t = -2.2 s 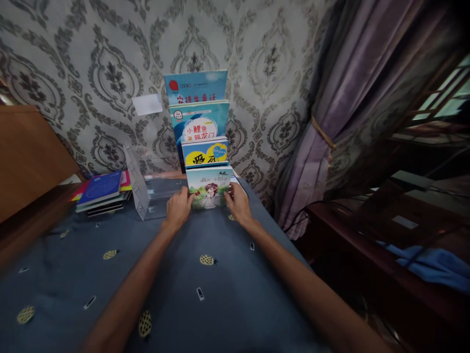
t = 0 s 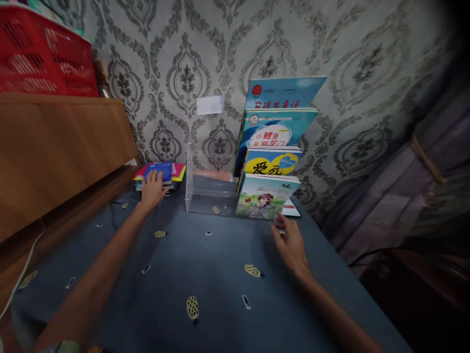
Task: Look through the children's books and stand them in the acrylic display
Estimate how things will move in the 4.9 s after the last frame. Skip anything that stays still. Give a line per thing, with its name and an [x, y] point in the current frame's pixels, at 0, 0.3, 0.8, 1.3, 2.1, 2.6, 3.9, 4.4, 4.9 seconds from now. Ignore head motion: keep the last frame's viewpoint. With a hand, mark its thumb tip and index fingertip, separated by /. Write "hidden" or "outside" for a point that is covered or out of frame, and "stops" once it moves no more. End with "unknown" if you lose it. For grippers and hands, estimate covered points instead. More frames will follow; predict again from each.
blue book with a white circle design: [158, 173] [157, 173] [155, 183] [194, 244] [239, 272] stops
left hand: [167, 185]/[161, 173] [161, 184]/[162, 179] [157, 196]/[160, 198] [201, 272]/[206, 267] [220, 254]/[221, 240] [226, 256]/[223, 238] [250, 265]/[257, 255] [263, 327]/[278, 318] [222, 279]/[227, 258]
right hand: [272, 224]/[272, 212] [250, 238]/[245, 225] [247, 241]/[240, 234] [248, 242]/[239, 237] [222, 253]/[212, 236] [242, 249]/[239, 234] [251, 236]/[243, 225] [244, 247]/[241, 230] [241, 264]/[237, 243]

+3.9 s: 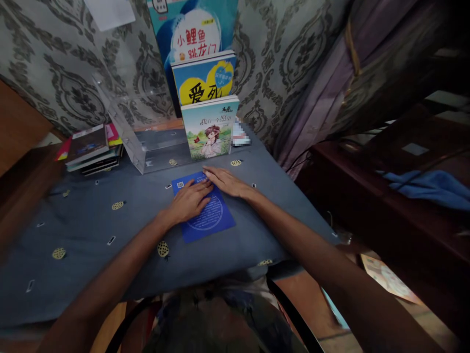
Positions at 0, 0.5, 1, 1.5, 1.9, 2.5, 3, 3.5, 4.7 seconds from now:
left hand: [210, 198]/[216, 187] [221, 236]/[233, 225] [187, 218]/[190, 200] [185, 216]/[188, 199] [185, 201]/[187, 187] [211, 194]/[213, 180] [214, 203]/[217, 188] [188, 186]/[188, 176] [185, 175]/[179, 175]
right hand: [205, 173]/[200, 167] [204, 186]/[200, 172] [203, 200]/[197, 185] [210, 248]/[198, 231] [210, 247]/[199, 230] [211, 246]/[199, 230] [212, 245]/[201, 229] [211, 241]/[201, 230] [206, 205]/[205, 189]

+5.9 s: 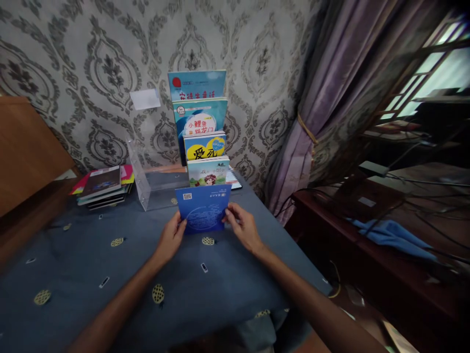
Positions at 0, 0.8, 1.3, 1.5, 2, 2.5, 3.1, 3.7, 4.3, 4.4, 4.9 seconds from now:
blue book with a white circle design: [203, 209] [210, 172] [210, 178] stops
dark book with gold title and brown back: [102, 181] [102, 181] [102, 181] [102, 181] [102, 181] [102, 181] [102, 181] [102, 181] [103, 178] [104, 178] [102, 211]
left hand: [188, 218]/[191, 219] [189, 179]/[192, 181] [190, 183]/[193, 184] [190, 186]/[191, 186] [191, 184]/[189, 183] [191, 184]/[189, 184] [191, 186]/[190, 185] [173, 192]/[176, 186] [112, 191]/[111, 183] [109, 189]/[109, 184] [102, 234]/[111, 222]
right hand: [226, 209]/[223, 211] [227, 173]/[222, 174] [226, 176]/[222, 177] [226, 181]/[223, 182] [226, 182]/[223, 175] [225, 183]/[222, 173] [227, 184]/[223, 174] [223, 189]/[223, 186] [209, 199]/[217, 209] stops

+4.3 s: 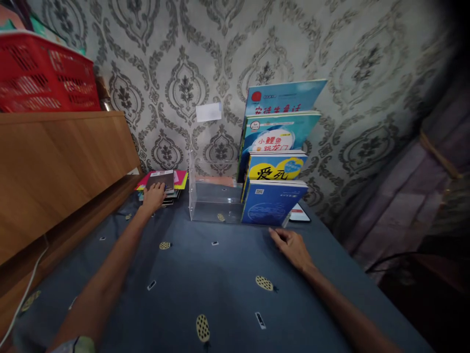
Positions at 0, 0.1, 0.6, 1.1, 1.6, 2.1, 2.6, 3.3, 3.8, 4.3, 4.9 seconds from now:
dark book with gold title and brown back: [161, 180] [161, 180] [157, 214] [218, 282] [273, 305] [257, 293] [262, 289] stops
left hand: [166, 194]/[166, 186] [164, 192]/[165, 187] [155, 236]/[162, 224] [214, 324]/[223, 295] [280, 333]/[270, 290] [232, 255]/[236, 242] [236, 258]/[235, 245] [235, 256]/[239, 246] [266, 262]/[273, 254] [280, 312]/[303, 316] [271, 311]/[293, 313]
right hand: [268, 229]/[277, 244] [268, 229]/[278, 244] [268, 231]/[276, 245] [266, 235]/[271, 247] [269, 237]/[268, 244] [236, 268]/[227, 248] [262, 263]/[255, 243] [272, 248]/[262, 236] [274, 239]/[264, 233] [272, 239]/[263, 235] [269, 244]/[261, 238]

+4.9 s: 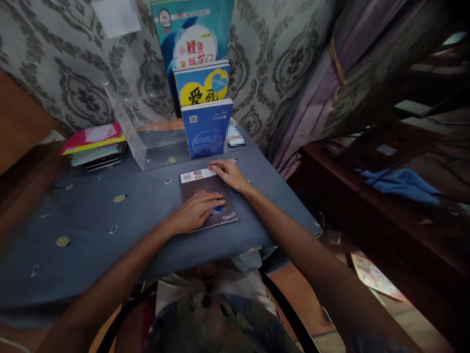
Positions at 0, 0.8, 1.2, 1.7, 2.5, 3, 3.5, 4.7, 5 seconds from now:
dark book with gold title and brown back: [207, 198] [207, 198] [207, 198] [207, 198] [207, 198] [207, 198] [207, 198] [198, 223] [195, 178]
left hand: [210, 207]/[225, 203] [175, 180]/[186, 168] [178, 179]/[186, 171] [194, 194]/[191, 177] [193, 194]/[191, 178] [197, 215]/[199, 196] [200, 236]/[200, 202] [175, 233]/[183, 212] [178, 194]/[182, 190]
right hand: [210, 166]/[205, 164] [188, 201]/[176, 202] [194, 239]/[177, 237] [219, 241]/[202, 227] [235, 236]/[215, 226] [229, 240]/[215, 234] [235, 232]/[224, 219] [244, 245]/[218, 239] [212, 163]/[203, 157]

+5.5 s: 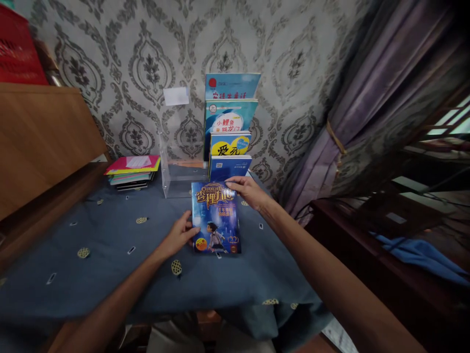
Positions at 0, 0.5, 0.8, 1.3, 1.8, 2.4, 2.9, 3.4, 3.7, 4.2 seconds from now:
dark book with gold title and brown back: [216, 218] [213, 226] stops
left hand: [204, 227]/[200, 215] [199, 228]/[198, 221] [202, 219]/[201, 209] [218, 213]/[224, 204] [218, 213]/[223, 204] [218, 212]/[223, 205] [229, 234]/[233, 223] [205, 240]/[213, 230] [190, 258]/[199, 248] [191, 261]/[201, 249]
right hand: [224, 183]/[223, 184] [217, 200]/[218, 199] [219, 201]/[220, 197] [225, 203]/[220, 197] [226, 209]/[219, 204] [235, 250]/[227, 248] [236, 252]/[227, 250] [237, 252]/[228, 248] [203, 274]/[193, 251] [223, 274]/[217, 248]

